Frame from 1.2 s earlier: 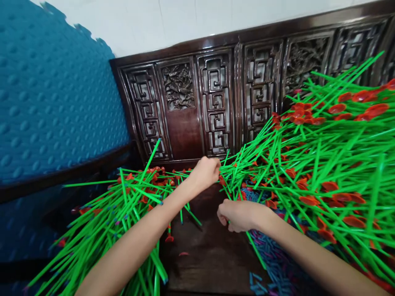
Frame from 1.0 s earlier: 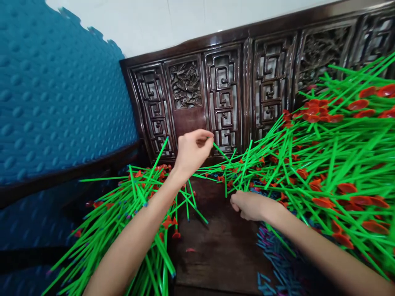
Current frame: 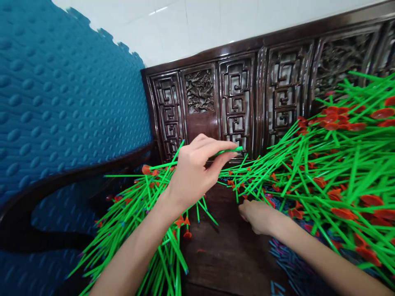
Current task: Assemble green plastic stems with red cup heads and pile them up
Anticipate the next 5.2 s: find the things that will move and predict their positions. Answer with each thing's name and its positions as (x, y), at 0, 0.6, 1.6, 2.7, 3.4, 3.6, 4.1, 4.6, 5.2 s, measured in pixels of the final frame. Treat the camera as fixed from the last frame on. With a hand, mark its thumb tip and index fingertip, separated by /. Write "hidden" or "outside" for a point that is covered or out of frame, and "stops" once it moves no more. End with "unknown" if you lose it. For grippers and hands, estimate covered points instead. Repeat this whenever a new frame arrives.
green stem with red cup head: (187, 161) (184, 165) (187, 166) (191, 164) (209, 161) (214, 161) (219, 148) (225, 161) (237, 196)
small blue plastic connector: hidden hidden hidden (245, 160) (263, 181) (270, 191) hidden hidden hidden
left hand: (235, 155)/(240, 149) (231, 160)/(234, 155) (238, 169)/(240, 165) (236, 163)/(240, 160) (245, 176)/(255, 176) (251, 181)/(267, 189) (255, 189)/(259, 192) (235, 153)/(222, 135) (250, 169)/(245, 171)
right hand: (259, 225)/(247, 222) (243, 184)/(237, 189) unknown

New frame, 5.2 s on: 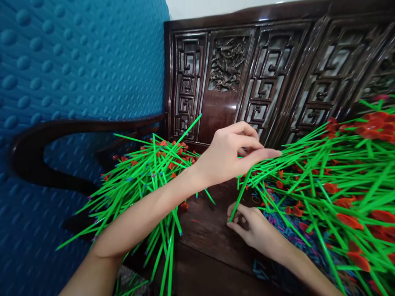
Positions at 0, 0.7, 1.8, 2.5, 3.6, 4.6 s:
green stem with red cup head: (246, 181) (249, 188) (252, 189) (232, 93) hidden hidden
left hand: (277, 154)/(268, 155) (279, 176)/(268, 174) (281, 177)/(274, 175) (227, 106)/(245, 81) (218, 129)/(218, 122) (263, 162)/(259, 148)
right hand: (230, 222)/(227, 219) (226, 217)/(229, 220) (227, 217)/(232, 222) (236, 188)/(238, 200) (247, 176)/(244, 168) (279, 140)/(295, 140)

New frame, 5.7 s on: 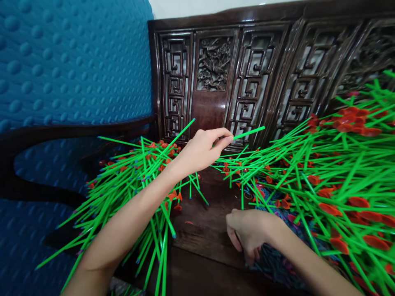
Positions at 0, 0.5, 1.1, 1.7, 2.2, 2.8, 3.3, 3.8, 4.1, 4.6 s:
green stem with red cup head: (216, 145) (217, 146) (217, 140) (218, 138) (226, 119) (224, 175) (228, 173) (228, 176) (228, 178) (126, 121)
left hand: (232, 139)/(232, 145) (231, 143)/(231, 148) (232, 139)/(233, 144) (233, 139)/(235, 142) (232, 116)/(228, 107) (238, 154)/(241, 142) (242, 161)/(245, 150) (241, 160)/(247, 147) (239, 166)/(249, 138) (163, 104)/(174, 93)
right hand: (248, 285)/(246, 255) (238, 222)/(228, 223) (265, 136)/(268, 136) (265, 143)/(265, 140) (222, 184)/(227, 178) (215, 211)/(216, 206) (214, 203)/(217, 204) (214, 202)/(217, 202) (213, 206)/(217, 202) (248, 182)/(243, 185)

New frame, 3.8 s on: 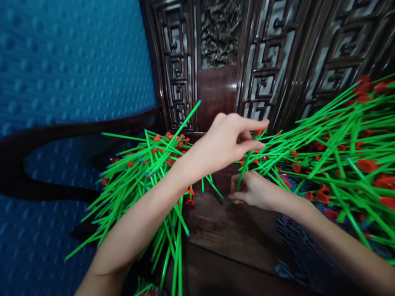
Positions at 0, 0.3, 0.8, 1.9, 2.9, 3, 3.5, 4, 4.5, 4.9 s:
green stem with red cup head: (246, 167) (245, 169) (117, 110) hidden hidden hidden hidden hidden hidden hidden
green stem with red cup head: hidden hidden hidden (312, 108) (195, 128) (194, 130) (202, 146) (217, 132) (240, 125) (239, 126)
left hand: (263, 146)/(272, 128) (260, 155)/(274, 117) (158, 83)/(171, 68) (289, 220)/(293, 224) (243, 137)/(239, 137) (242, 138)/(237, 138) (250, 140)/(245, 141) (246, 128)/(244, 132) (253, 125)/(257, 130) (254, 124)/(256, 129)
right hand: (230, 196)/(233, 196) (229, 201)/(233, 196) (270, 171)/(263, 176) (297, 123)/(289, 114) (258, 273)/(245, 256) (267, 276)/(252, 265) (267, 263)/(257, 248) (302, 133)/(291, 134) (343, 100)/(321, 108) (333, 107)/(326, 107)

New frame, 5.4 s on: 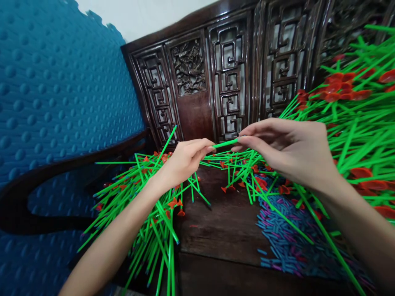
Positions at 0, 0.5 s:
green stem with red cup head: (201, 151) (168, 136)
left hand: (211, 147)/(215, 152) (200, 153)/(208, 150)
right hand: (240, 138)/(240, 140) (229, 165)/(229, 166)

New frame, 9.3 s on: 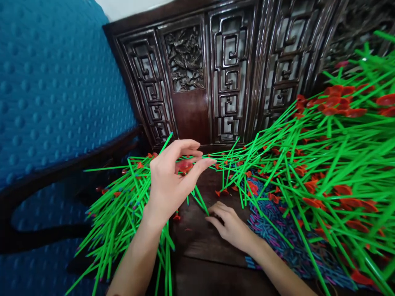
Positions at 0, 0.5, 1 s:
green stem with red cup head: (196, 189) (210, 195) hidden
left hand: (210, 160)/(200, 148) (216, 176)/(214, 174) (211, 184)/(215, 193)

